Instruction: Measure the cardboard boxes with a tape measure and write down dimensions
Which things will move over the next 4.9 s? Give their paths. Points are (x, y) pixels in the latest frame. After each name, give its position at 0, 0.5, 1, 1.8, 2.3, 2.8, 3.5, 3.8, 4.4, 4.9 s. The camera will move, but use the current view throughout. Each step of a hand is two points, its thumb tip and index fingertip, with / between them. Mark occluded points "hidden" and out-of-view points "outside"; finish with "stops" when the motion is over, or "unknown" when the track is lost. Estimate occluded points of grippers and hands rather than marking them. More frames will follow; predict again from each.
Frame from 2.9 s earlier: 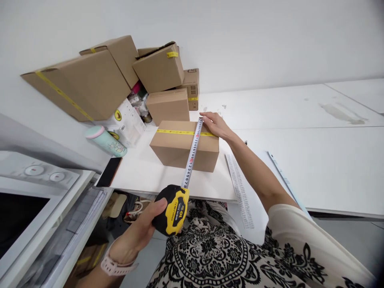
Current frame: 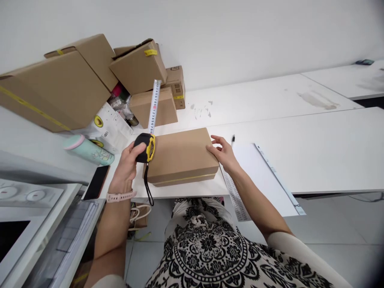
yellow and black tape measure: (145, 148) (166, 153) (162, 156) stops
black and clear pen: (232, 142) (232, 142) (232, 142) (257, 126) (245, 132) (243, 131) (240, 133) stops
left hand: (145, 144)/(147, 139) (175, 163)/(168, 143) (238, 196)/(241, 182) (248, 179)/(239, 160) (246, 171)/(236, 156) stops
right hand: (207, 145)/(210, 136) (230, 146)/(235, 143) (238, 147)/(228, 143) (243, 132)/(242, 134) (230, 141)/(233, 142) (231, 143)/(235, 145) stops

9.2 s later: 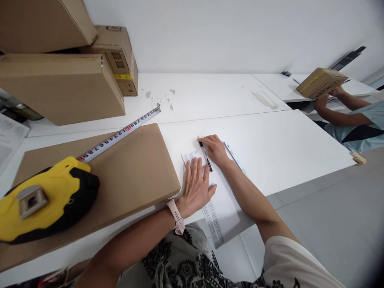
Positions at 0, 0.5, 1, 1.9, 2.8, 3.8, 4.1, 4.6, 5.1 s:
yellow and black tape measure: (49, 200) (70, 188) (49, 189) (3, 215) outside outside outside outside (145, 278)
left hand: (216, 183)/(209, 166) (103, 208)/(28, 180) (67, 209)/outside outside outside outside outside unknown
right hand: (209, 145)/(199, 141) (210, 142)/(202, 134) (211, 141)/(205, 132) (173, 200)/(177, 178) (157, 177)/(147, 161) (156, 180)/(143, 164) (157, 180)/(143, 163) (154, 172)/(149, 146) (113, 123)/(112, 126)

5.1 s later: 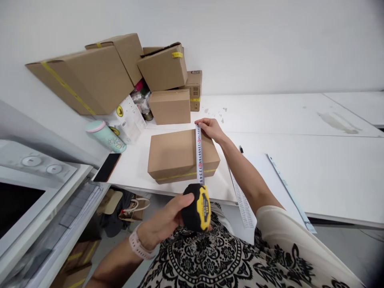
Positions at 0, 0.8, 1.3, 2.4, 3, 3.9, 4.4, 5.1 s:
yellow and black tape measure: (197, 207) (212, 214) (150, 198) (195, 207) (204, 221) (200, 217) (153, 143) (158, 143)
cardboard box with yellow tape stripe: (182, 156) (182, 156) (182, 155) (182, 147) stops
black and clear pen: (241, 150) (241, 150) (241, 150) (241, 150) (241, 150) (241, 150) (241, 150) (246, 157)
left hand: (193, 194)/(205, 200) (210, 205)/(219, 198) (150, 198)/(148, 183) (188, 185)/(204, 192) (200, 201)/(214, 204) (195, 209)/(208, 200) (163, 154)/(154, 125) (226, 175)/(235, 166)
right hand: (197, 124)/(195, 125) (197, 123)/(197, 125) (221, 158)/(214, 162) (201, 120)/(199, 125) (192, 125)/(200, 125) (198, 116)/(202, 120) (248, 155)/(248, 157) (249, 153)/(242, 149)

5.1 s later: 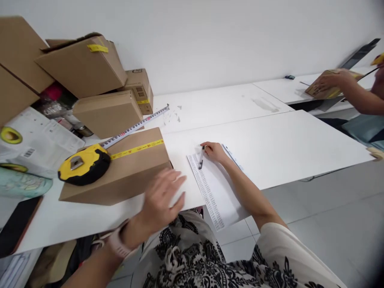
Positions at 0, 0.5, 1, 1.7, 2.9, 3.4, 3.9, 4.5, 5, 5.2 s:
black and clear pen: (202, 157) (222, 143) (214, 142) stops
left hand: (179, 187)/(185, 175) (197, 164)/(200, 161) (204, 172)/(203, 161) (206, 172)/(204, 161) unknown
right hand: (207, 148)/(200, 147) (218, 143)/(218, 143) (199, 147)/(203, 148) (200, 149)/(205, 151) stops

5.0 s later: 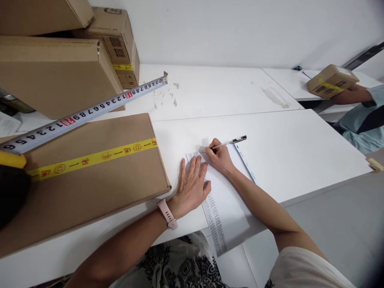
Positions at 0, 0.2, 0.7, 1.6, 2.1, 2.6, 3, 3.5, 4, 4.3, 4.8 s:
yellow and black tape measure: (12, 186) (12, 186) (12, 186) (12, 186) (12, 186) (12, 186) (20, 166) outside outside outside outside
cardboard box with yellow tape stripe: (85, 178) (85, 178) (85, 178) (85, 178) (85, 178) (85, 178) (85, 178) (79, 207) (79, 233) (118, 239) (115, 242)
black and clear pen: (227, 144) (227, 143) (228, 143) (228, 142) (234, 143) (206, 164) stops
right hand: (205, 149)/(211, 152) (205, 150)/(211, 152) (206, 149)/(212, 152) (207, 148)/(213, 151) (210, 145)/(214, 148) (214, 146)/(204, 134) (209, 142)/(205, 133) (172, 193)/(169, 148) (164, 218)/(164, 163) (177, 171)/(176, 149) (221, 168)/(211, 155)

